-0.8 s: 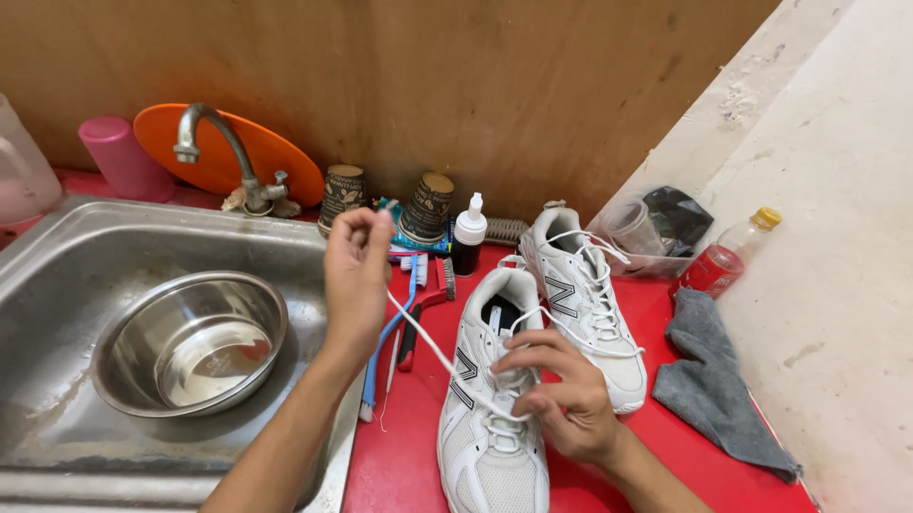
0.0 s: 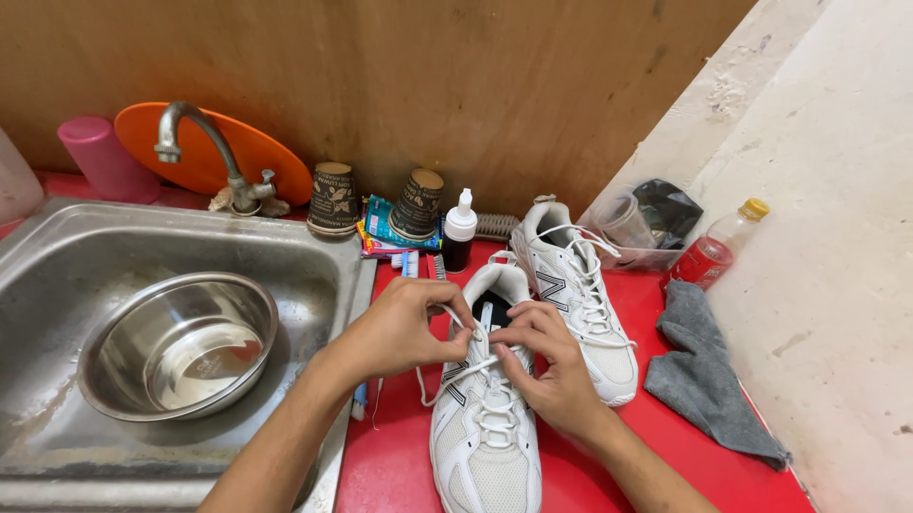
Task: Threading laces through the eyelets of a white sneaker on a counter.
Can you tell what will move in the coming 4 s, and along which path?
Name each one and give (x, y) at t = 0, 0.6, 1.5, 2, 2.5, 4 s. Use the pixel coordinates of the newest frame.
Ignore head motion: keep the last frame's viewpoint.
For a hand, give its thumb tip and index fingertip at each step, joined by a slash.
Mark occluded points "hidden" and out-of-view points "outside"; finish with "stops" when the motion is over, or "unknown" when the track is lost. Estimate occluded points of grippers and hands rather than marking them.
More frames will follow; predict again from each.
white shoelace: (482, 370) (488, 368) (487, 369) (500, 355) (499, 360) (498, 364)
left hand: (467, 340)/(470, 334) (485, 349)/(479, 346) (490, 349)/(481, 336) (481, 320)/(469, 341) (480, 359)/(490, 343) (481, 315)/(468, 332)
right hand: (495, 348)/(486, 341) (491, 352)/(486, 338) (490, 350)/(484, 341) (659, 276)/(655, 280) (541, 313)/(556, 334) (530, 327)/(515, 333)

